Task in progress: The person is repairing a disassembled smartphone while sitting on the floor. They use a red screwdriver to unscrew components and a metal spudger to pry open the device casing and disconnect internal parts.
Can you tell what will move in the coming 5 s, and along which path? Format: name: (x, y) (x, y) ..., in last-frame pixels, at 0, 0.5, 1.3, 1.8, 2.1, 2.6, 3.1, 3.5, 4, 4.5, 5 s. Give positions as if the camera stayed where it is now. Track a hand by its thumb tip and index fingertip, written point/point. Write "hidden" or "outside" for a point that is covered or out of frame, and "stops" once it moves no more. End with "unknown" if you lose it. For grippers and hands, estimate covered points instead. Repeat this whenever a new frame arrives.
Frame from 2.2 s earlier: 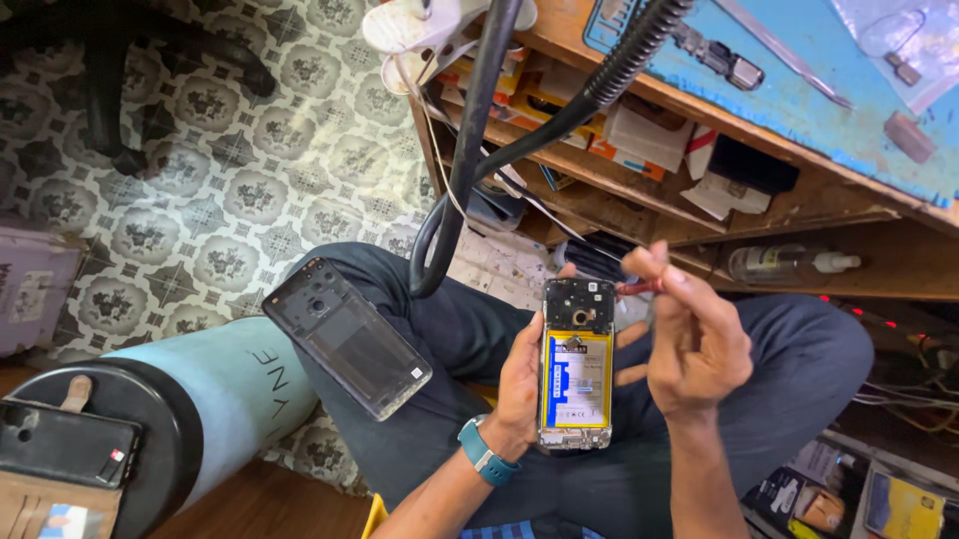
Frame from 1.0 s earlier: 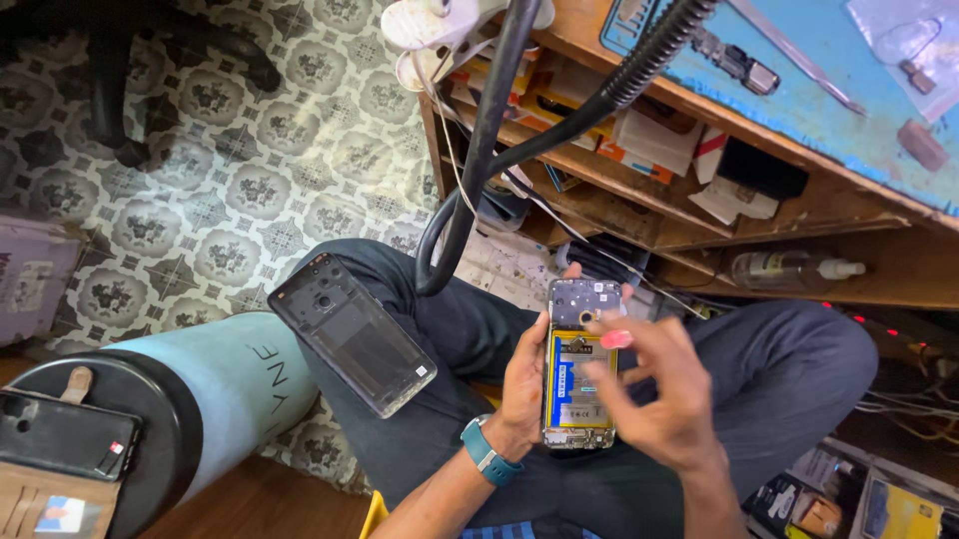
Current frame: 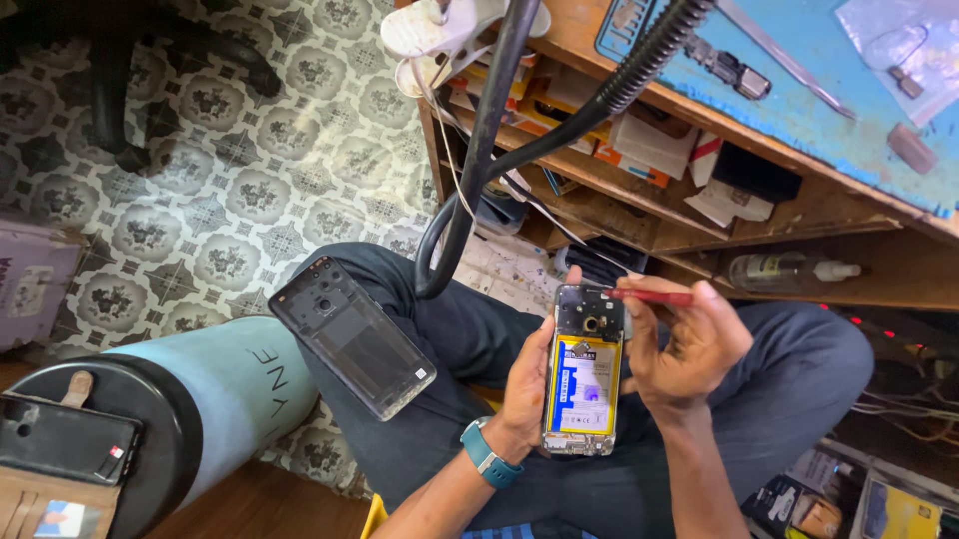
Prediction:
red screwdriver: (653, 296) (628, 282) (662, 303) (674, 332) (662, 311) (642, 306) (615, 303) (626, 293) (672, 316) (634, 301) (601, 293)
left hand: (555, 321)/(576, 275) (550, 320)/(590, 295) (553, 316)/(579, 274) (552, 316)/(576, 266) (554, 316)/(579, 271) (553, 316)/(578, 273) (548, 319)/(588, 297) (549, 317)/(590, 296) (554, 317)/(577, 272) (556, 322)/(577, 276) (557, 319)/(597, 302)
right hand: (632, 300)/(697, 287) (631, 287)/(658, 264) (632, 311)/(732, 286) (597, 350)/(655, 297) (637, 320)/(707, 297) (619, 310)/(696, 298) (614, 312)/(656, 295) (609, 309)/(661, 285) (631, 324)/(746, 302) (600, 309)/(681, 289) (604, 306)/(639, 289)

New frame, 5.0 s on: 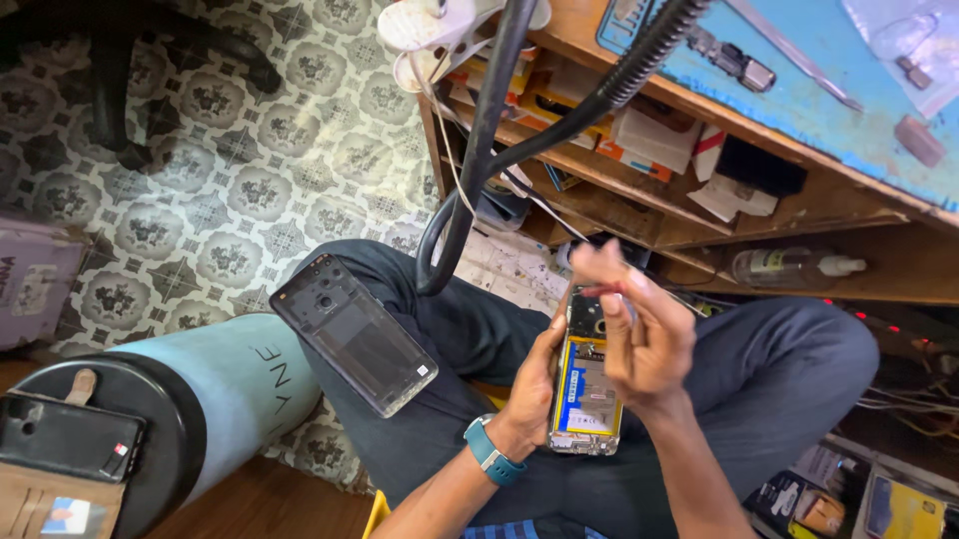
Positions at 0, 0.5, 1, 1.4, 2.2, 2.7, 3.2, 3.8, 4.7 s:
red screwdriver: (602, 289) (594, 292) (591, 293) (601, 293) (603, 368) (673, 323) (658, 319) (675, 315) (625, 327)
left hand: (559, 316)/(599, 299) (554, 322)/(598, 314) (558, 322)/(600, 310) (556, 322)/(600, 311) (559, 315)/(577, 265) (560, 318)/(580, 273) (566, 320)/(586, 275) (555, 310)/(587, 266) (602, 369)/(589, 276)
right hand: (606, 302)/(640, 284) (598, 301)/(621, 286) (587, 303)/(620, 277) (599, 296)/(644, 272) (596, 358)/(598, 330) (619, 313)/(691, 274) (609, 309)/(686, 271) (647, 315)/(734, 272) (625, 344)/(620, 294)

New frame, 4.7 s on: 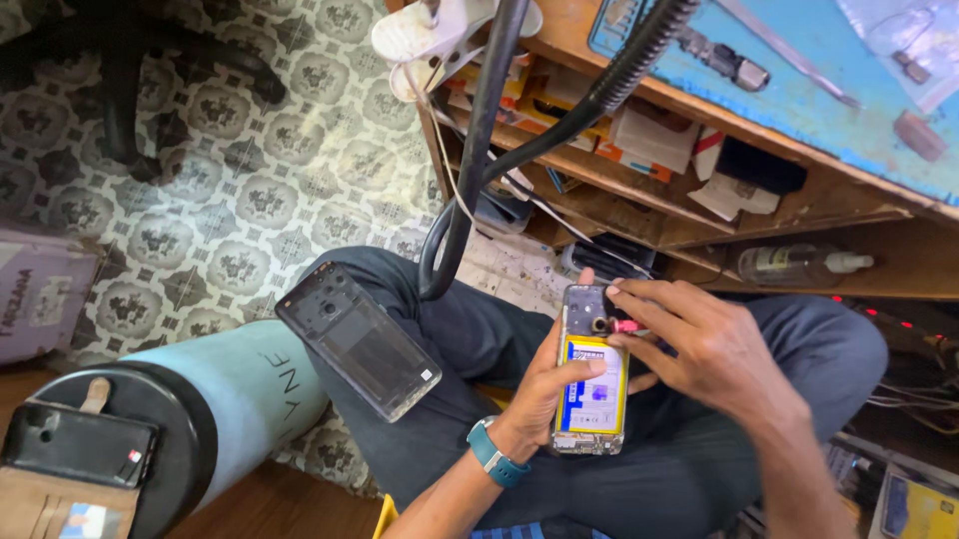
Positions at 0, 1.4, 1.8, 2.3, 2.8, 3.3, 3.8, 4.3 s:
red screwdriver: (623, 326) (625, 322) (701, 340) (641, 298) (635, 295) (603, 315) (591, 307) (592, 310)
left hand: (601, 369)/(587, 276) (599, 347)/(604, 280) stops
right hand: (623, 343)/(617, 294) (625, 354)/(602, 282) (661, 307)/(674, 285) (621, 307)/(690, 274) (616, 304)/(683, 272) (597, 320)/(619, 304) (598, 315)/(610, 292) (602, 309)/(613, 296)

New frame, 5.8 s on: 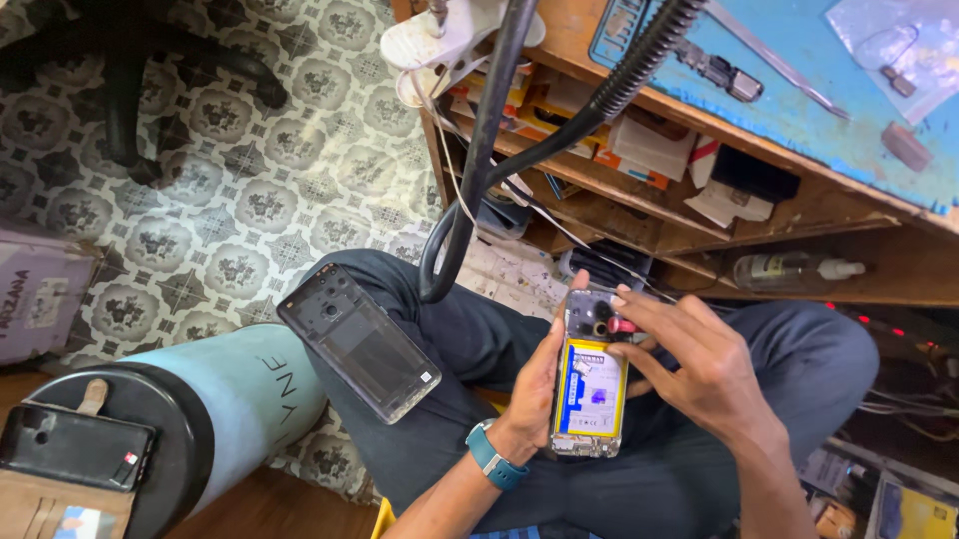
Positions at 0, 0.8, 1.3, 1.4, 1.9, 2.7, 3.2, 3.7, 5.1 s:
opened smartphone with yellow-edged battery: (590, 373) (590, 372) (594, 375) (594, 373) (594, 371) (598, 375) (598, 379) (601, 365) (558, 353)
red screwdriver: (620, 326) (619, 355) (638, 323) (636, 327) (618, 370) (637, 317) (673, 289) (669, 285) (494, 392)
black motherboard cover plate: (593, 316) (594, 315) (596, 318) (595, 317) (594, 317) (604, 324) (613, 324) (585, 324) (382, 341)
left hand: (559, 321)/(580, 277) (558, 323)/(588, 286) (599, 365)/(586, 275) (599, 365)/(589, 272) (595, 373)/(586, 279) (600, 378)/(595, 280) (601, 381)/(602, 283) (582, 353)/(598, 287) (504, 312)/(535, 271)
right hand: (618, 352)/(622, 303) (597, 337)/(620, 297) (632, 343)/(636, 298) (633, 347)/(634, 299) (645, 351)/(626, 307) (626, 360)/(634, 300) (645, 311)/(647, 308) (617, 329)/(614, 307) (485, 401)/(481, 376)

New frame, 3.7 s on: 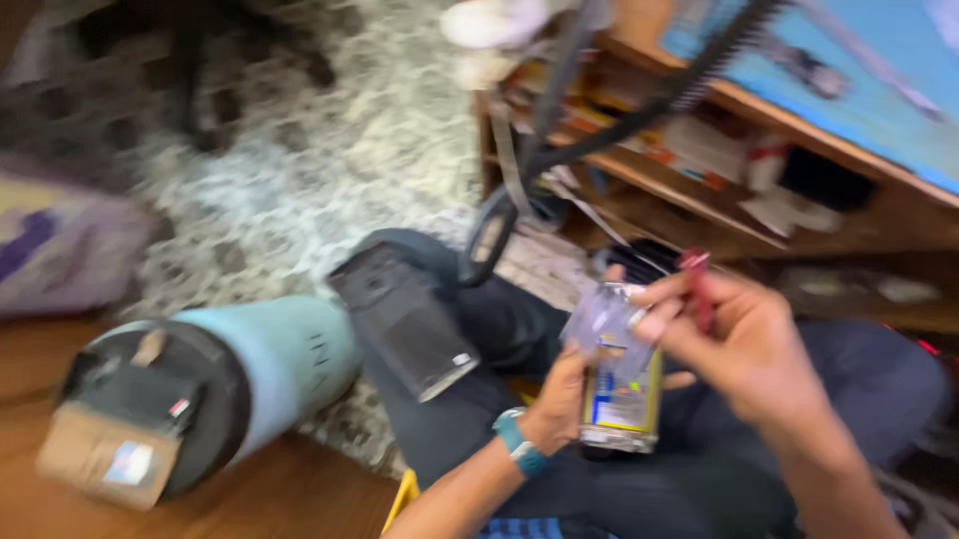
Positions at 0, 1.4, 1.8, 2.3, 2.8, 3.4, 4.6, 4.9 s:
opened smartphone with yellow-edged battery: (622, 368) (578, 354) (580, 358) (595, 369) (608, 367) stops
red screwdriver: (698, 290) (514, 389) (396, 399) (708, 335) (653, 344) (677, 333) (676, 347) (670, 328)
black motherboard cover plate: (607, 326) (401, 332) stops
left hand: (604, 355)/(621, 290) (526, 310)/(559, 270) (532, 313)/(560, 271) (555, 316)/(598, 278) (571, 319)/(620, 295) (601, 337)/(623, 300) (599, 339)/(621, 312) (607, 345)/(627, 315)
right hand: (642, 333)/(640, 311) (504, 397)/(503, 371) (418, 404)/(402, 374) (665, 330)/(678, 316) (631, 338)/(643, 325) (652, 333)/(652, 320) (651, 340)/(659, 313) (646, 340)/(640, 317)

